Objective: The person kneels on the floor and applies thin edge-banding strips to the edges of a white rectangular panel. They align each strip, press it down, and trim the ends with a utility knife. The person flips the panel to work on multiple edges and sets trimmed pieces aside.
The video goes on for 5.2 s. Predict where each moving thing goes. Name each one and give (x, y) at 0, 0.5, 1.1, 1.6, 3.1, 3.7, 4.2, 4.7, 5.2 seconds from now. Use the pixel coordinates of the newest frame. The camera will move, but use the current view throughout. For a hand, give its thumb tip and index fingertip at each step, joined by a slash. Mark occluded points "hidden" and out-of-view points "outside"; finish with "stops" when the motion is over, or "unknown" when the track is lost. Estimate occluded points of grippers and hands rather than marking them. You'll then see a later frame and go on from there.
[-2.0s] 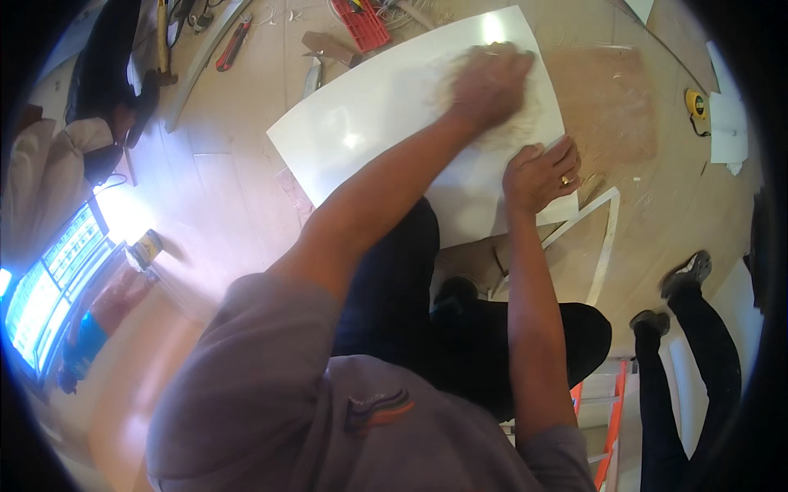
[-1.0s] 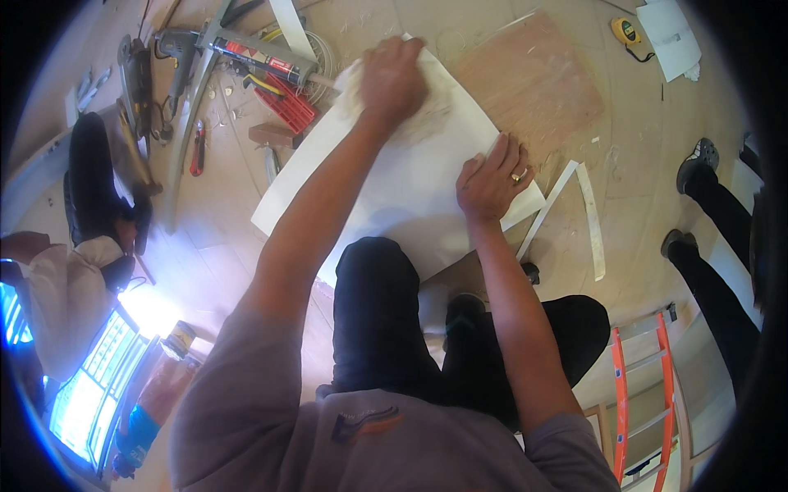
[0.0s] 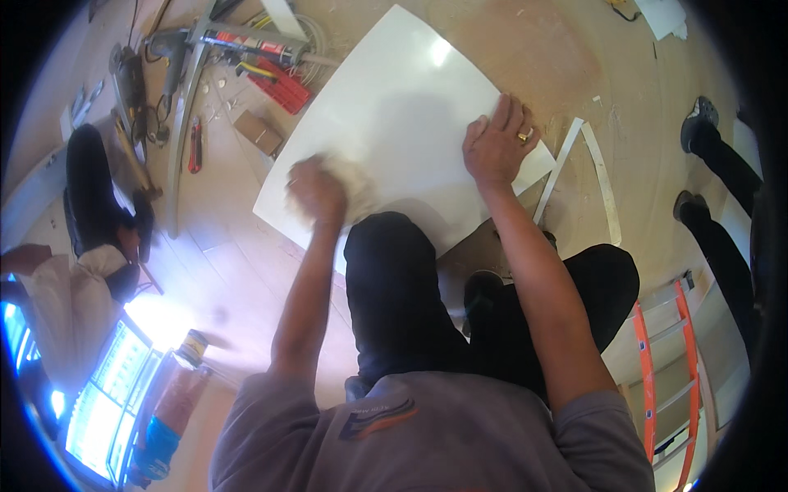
crumpled white rag: (332, 194) (443, 66) (400, 175) (392, 202) (443, 166) (326, 202) (340, 243) (399, 180) (354, 263)
left hand: (318, 175)/(317, 163) (453, 40)/(457, 24) (409, 147)/(412, 125) (398, 180)/(401, 161) (478, 145)/(464, 116) (349, 176)/(347, 141) (354, 216)/(321, 215) (436, 162)/(424, 149) (338, 234)/(329, 235)
right hand: (481, 120)/(506, 96) (477, 114)/(501, 90) (483, 113)/(507, 93) (471, 180)/(481, 178) (531, 174)/(546, 173) (499, 98)/(509, 89) (506, 98)/(516, 85) (432, 123)/(421, 101) (422, 124)/(422, 84)

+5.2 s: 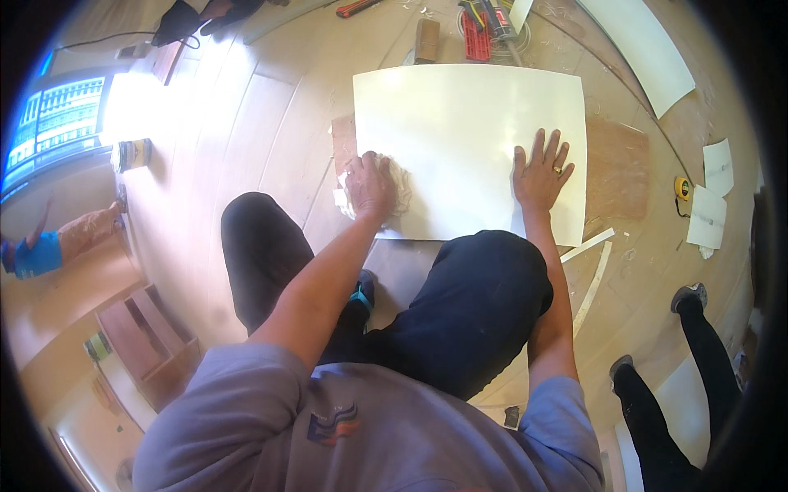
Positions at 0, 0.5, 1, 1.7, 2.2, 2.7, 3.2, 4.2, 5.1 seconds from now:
crumpled white rag: (372, 193) (441, 101) (414, 192) (449, 203) (556, 228) (413, 224) (439, 227) (486, 93) (512, 114)
left hand: (387, 160)/(376, 155) (455, 81)/(449, 84) (430, 175)/(424, 169) (449, 220)/(451, 205) (553, 220)/(554, 199) (433, 222)/(435, 201) (461, 236)/(463, 214) (480, 65)/(466, 61) (512, 111)/(504, 106)
right hand: (521, 150)/(544, 131) (524, 152)/(544, 134) (535, 157)/(546, 134) (571, 204)/(570, 207) (578, 203)/(566, 200) (567, 209)/(572, 206) (571, 215)/(575, 211) (514, 184)/(539, 165) (526, 197)/(536, 179)

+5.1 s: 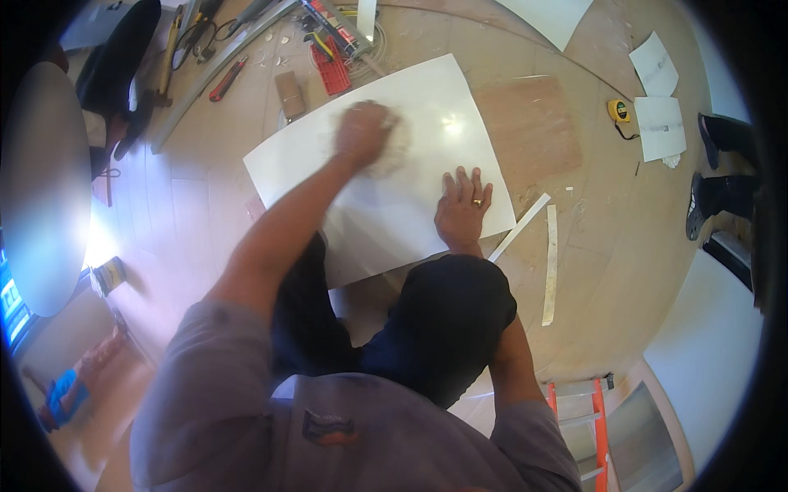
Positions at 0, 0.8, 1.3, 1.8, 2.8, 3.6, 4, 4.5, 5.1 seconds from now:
white laminated wooden panel: (384, 170) (384, 170) (386, 168) (360, 177) (658, 277) (618, 328) (617, 320) (618, 318) (627, 312)
crumpled white rag: (376, 141) (252, 229) (277, 191) (224, 197) (282, 301) (274, 303) stops
long brown plywood board: (527, 128) (527, 128) (527, 128) (527, 128) (527, 128) (420, 175) (445, 216) (404, 214) (405, 159)
left hand: (392, 122)/(383, 120) (241, 206)/(235, 199) (267, 159)/(275, 160) (217, 156)/(230, 147) (304, 263)/(301, 246) (327, 201)/(331, 176) (327, 249)/(322, 236) (309, 217)/(308, 203) (326, 157)/(319, 140)
right hand: (443, 196)/(445, 175) (456, 185)/(456, 164) (480, 221)/(496, 224) (452, 211)/(438, 214) (692, 371)/(700, 375) (651, 404)/(655, 411) (655, 401)/(659, 406) (657, 397)/(662, 403) (666, 405)/(678, 403)

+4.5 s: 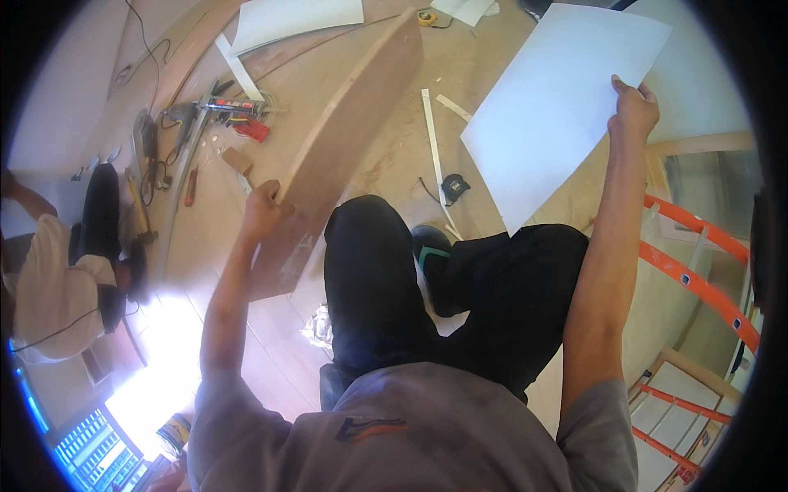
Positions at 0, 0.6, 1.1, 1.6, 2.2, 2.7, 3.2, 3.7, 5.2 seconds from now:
white laminated wooden panel: (560, 108) (540, 84) (421, 67) (344, 125) (374, 162) (373, 153) (375, 141) stops
long brown plywood board: (339, 148) (334, 148) (291, 222) stops
left hand: (291, 206)/(285, 198) (289, 190)/(278, 186) (283, 21)/(332, 13) (279, 133)/(310, 116) (321, 216)/(336, 211) (335, 219)/(343, 225) (318, 245)/(326, 249) (268, 331)/(271, 330) (273, 246)/(270, 243)
right hand: (614, 77)/(634, 84) (591, 46)/(611, 47) (387, 12)/outside (392, 149)/(379, 144) (424, 198)/(419, 191) (430, 182)/(424, 174) (434, 168)/(427, 160) (330, 121)/(331, 100) (454, 242)/(462, 245)

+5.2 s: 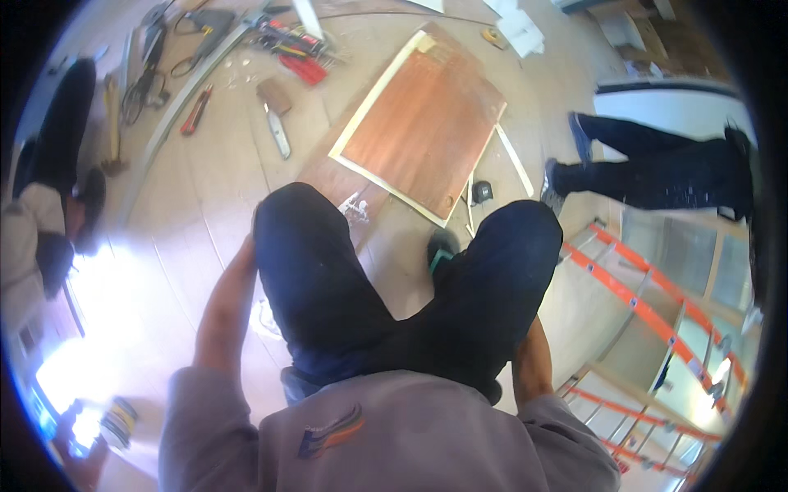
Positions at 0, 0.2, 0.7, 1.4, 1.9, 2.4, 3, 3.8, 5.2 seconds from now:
silver utility knife: (278, 133) (278, 133) (278, 133) (278, 133) (278, 133) (278, 133) (278, 133) (265, 131) (375, 84)
left hand: (274, 204)/(271, 200) (258, 205)/(255, 202) (203, 255)/(202, 254) (146, 260)/(150, 262) (244, 134)/(240, 132) (255, 116)/(262, 102) (268, 106)/(280, 100) (275, 139)/(246, 136) (379, 86)/(374, 86)
right hand: (471, 236)/(469, 239) (450, 246)/(449, 248) (427, 183)/(449, 188) (409, 83)/(424, 68) (400, 68)/(426, 56) (395, 71)/(418, 58) (403, 72)/(415, 58) (404, 72)/(417, 62) (435, 58)/(441, 56)

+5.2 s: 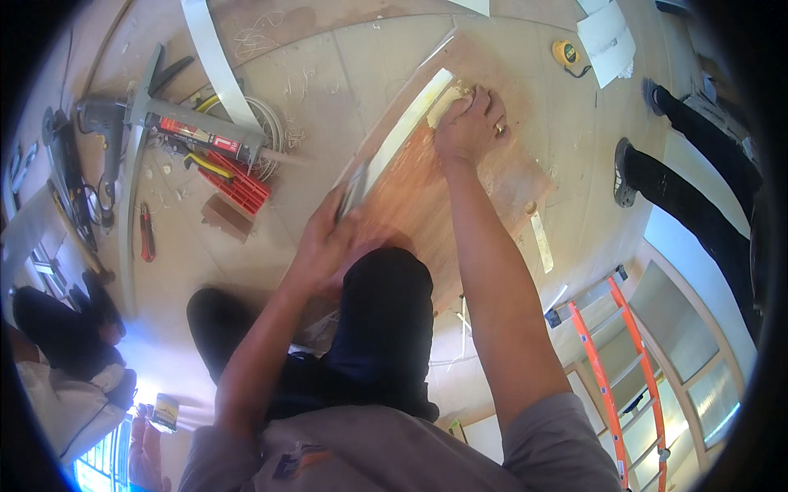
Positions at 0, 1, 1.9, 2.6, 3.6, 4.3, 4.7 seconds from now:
silver utility knife: (353, 193) (433, 95) (440, 89) (413, 124) (358, 195) stops
left hand: (356, 210)/(353, 188) (426, 116)/(421, 87) (427, 107)/(427, 90) (397, 146)/(395, 133) (357, 201)/(350, 187) (356, 211)/(347, 200) (359, 204)/(349, 195)
right hand: (465, 100)/(478, 89) (455, 97)/(467, 92) (451, 99)/(466, 93) (455, 94)/(467, 88) (418, 135)/(436, 118) (408, 141)/(431, 120) (408, 142)/(433, 121)

